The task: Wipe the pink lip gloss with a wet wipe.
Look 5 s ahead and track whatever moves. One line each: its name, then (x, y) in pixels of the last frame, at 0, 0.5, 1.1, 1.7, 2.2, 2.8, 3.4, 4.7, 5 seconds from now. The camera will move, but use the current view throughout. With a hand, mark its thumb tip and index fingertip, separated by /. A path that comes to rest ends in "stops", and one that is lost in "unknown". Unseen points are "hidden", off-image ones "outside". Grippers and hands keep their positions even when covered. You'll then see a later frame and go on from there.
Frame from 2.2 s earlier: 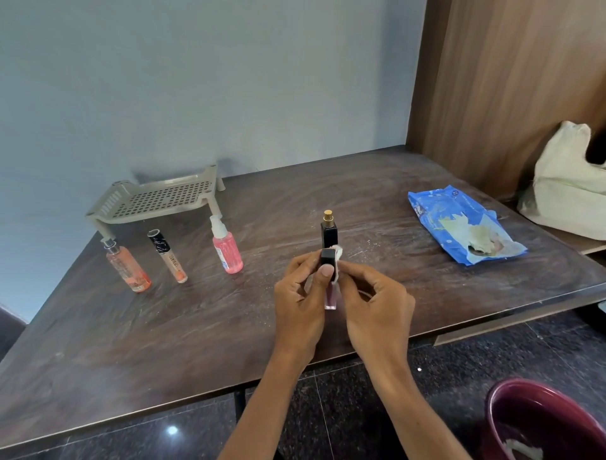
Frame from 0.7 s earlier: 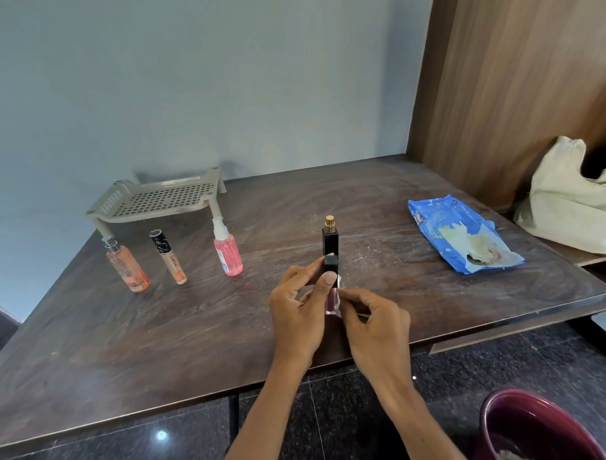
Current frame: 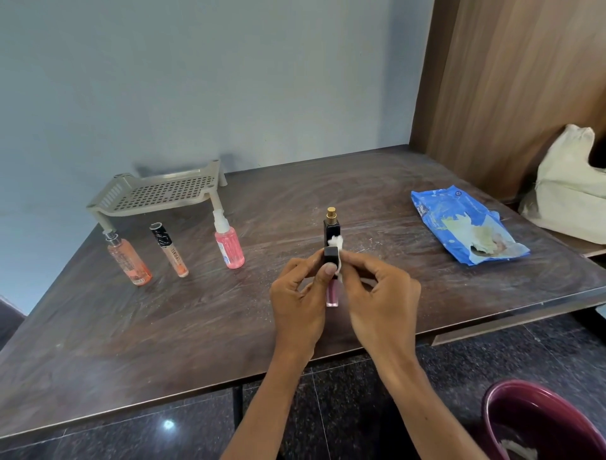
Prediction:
pink lip gloss with black cap: (332, 279) (332, 280) (334, 284) (333, 283) (334, 275) (327, 279) (324, 278) (296, 271) (297, 270)
white wet wipe: (338, 250) (348, 261) (318, 248) (319, 251) (346, 252) (335, 252) (330, 253) (336, 287) (337, 284)
left hand: (331, 262)/(327, 248) (334, 264)/(329, 247) (336, 262)/(329, 247) (329, 262)/(330, 252) (327, 260)/(333, 244) (327, 260)/(325, 243) (322, 260)/(322, 245) (277, 260)/(280, 255) (279, 260)/(282, 256)
right hand: (344, 261)/(338, 251) (354, 267)/(348, 258) (346, 265)/(329, 254) (346, 280)/(331, 267) (353, 258)/(348, 245) (342, 255)/(335, 245) (337, 255)/(330, 243) (339, 287)/(337, 277) (340, 283)/(338, 274)

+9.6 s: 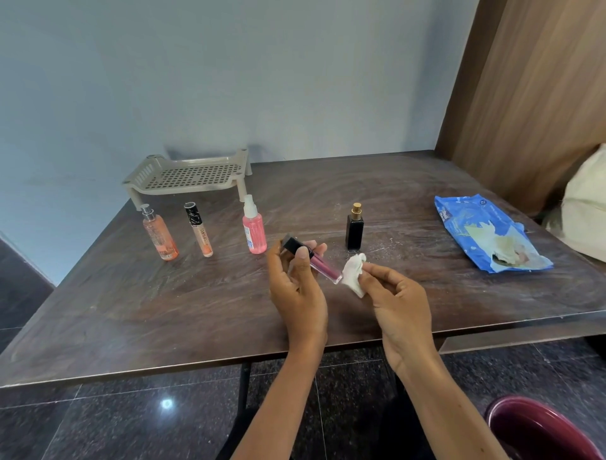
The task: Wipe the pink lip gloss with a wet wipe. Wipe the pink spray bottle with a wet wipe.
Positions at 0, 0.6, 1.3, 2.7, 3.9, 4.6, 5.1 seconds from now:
pink lip gloss with black cap: (312, 259) (312, 219) (310, 222) stops
white wet wipe: (353, 274) (359, 262) (356, 264) (354, 265) (321, 265) (324, 265) (316, 263)
pink spray bottle with white cap: (254, 227) (254, 227) (254, 227) (258, 228) (311, 284) stops
left hand: (298, 248)/(297, 240) (319, 201)/(310, 197) (312, 209)/(313, 205) (255, 196)/(256, 196) (301, 264)/(299, 275) (303, 265)/(302, 273) (306, 267)/(304, 270)
right hand: (361, 273)/(361, 263) (367, 262)/(366, 252) (365, 263)/(363, 253) (363, 266)/(362, 253) (322, 280)/(317, 268) (335, 282)/(325, 265) (328, 279)/(319, 265)

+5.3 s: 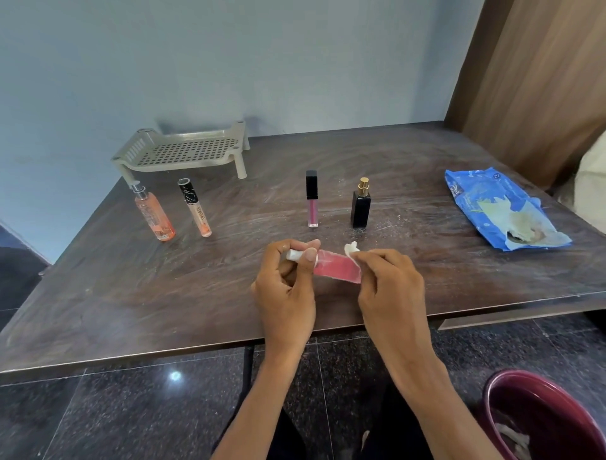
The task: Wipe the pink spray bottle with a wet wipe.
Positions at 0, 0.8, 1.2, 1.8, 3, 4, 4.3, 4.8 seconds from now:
white wet wipe: (352, 250) (327, 242) (339, 248) (339, 245) (324, 244) (342, 242) (354, 244) (345, 242)
left hand: (310, 248)/(308, 250) (316, 248)/(312, 244) (319, 250)/(317, 247) (320, 250)/(313, 249) (319, 246)/(310, 251) (332, 258)/(325, 249) stops
right hand: (363, 264)/(352, 249) (338, 260)/(328, 245) (356, 264)/(345, 251) (346, 263)/(339, 246) (331, 258)/(322, 245) (346, 261)/(337, 242) (360, 262)/(351, 239) (355, 259)/(342, 238)

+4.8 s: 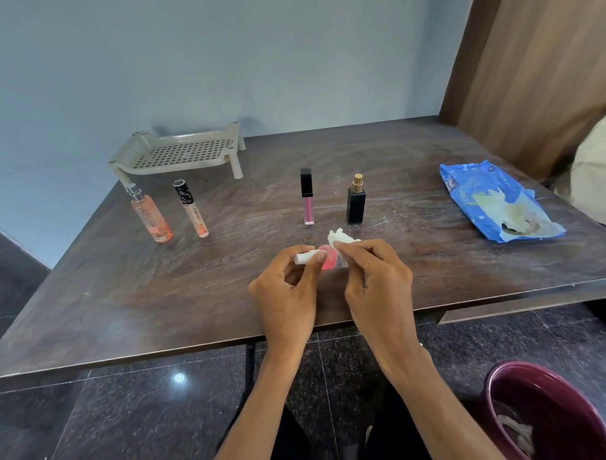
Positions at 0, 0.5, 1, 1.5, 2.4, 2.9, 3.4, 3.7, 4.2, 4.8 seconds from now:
white wet wipe: (340, 238) (330, 238) (328, 237) (322, 237) (352, 235) (341, 232) (354, 232) (333, 236) (348, 233) (343, 235)
right hand: (350, 255)/(338, 234) (341, 255)/(329, 236) (335, 255)/(326, 236) (340, 254)/(329, 241) (363, 253)/(352, 231) (353, 246)/(343, 232) (365, 248)/(355, 228) (338, 252)/(330, 234) (354, 247)/(347, 231) (351, 247)/(341, 233)

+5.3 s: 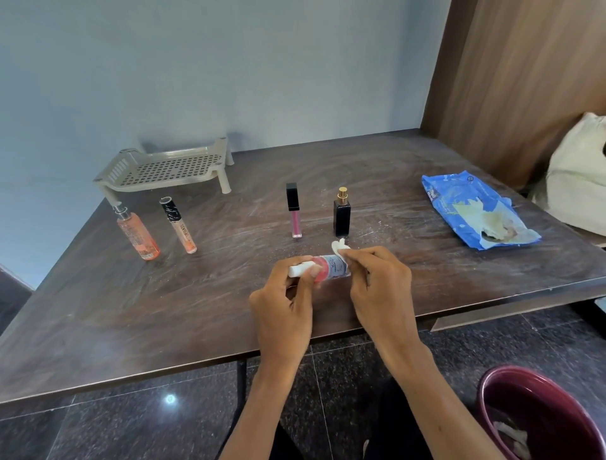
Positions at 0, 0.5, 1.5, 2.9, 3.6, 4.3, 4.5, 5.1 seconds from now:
white wet wipe: (340, 248) (331, 247) (319, 250) (320, 247) (337, 248) (337, 248) (318, 249) (333, 248)
pink spray bottle with white cap: (321, 268) (318, 268) (315, 271) stops
left hand: (315, 264)/(313, 257) (314, 266)/(312, 258) (312, 262)/(307, 263) (306, 259)/(307, 259) (306, 256)/(306, 262) (306, 256)/(305, 263) (302, 255)/(303, 266) (301, 254)/(305, 269)
right hand: (349, 258)/(341, 242) (337, 261)/(329, 245) (327, 261)/(318, 248) (326, 255)/(318, 245) (342, 257)/(336, 246) (341, 256)/(334, 245) (320, 260)/(311, 250) (338, 260)/(327, 253)

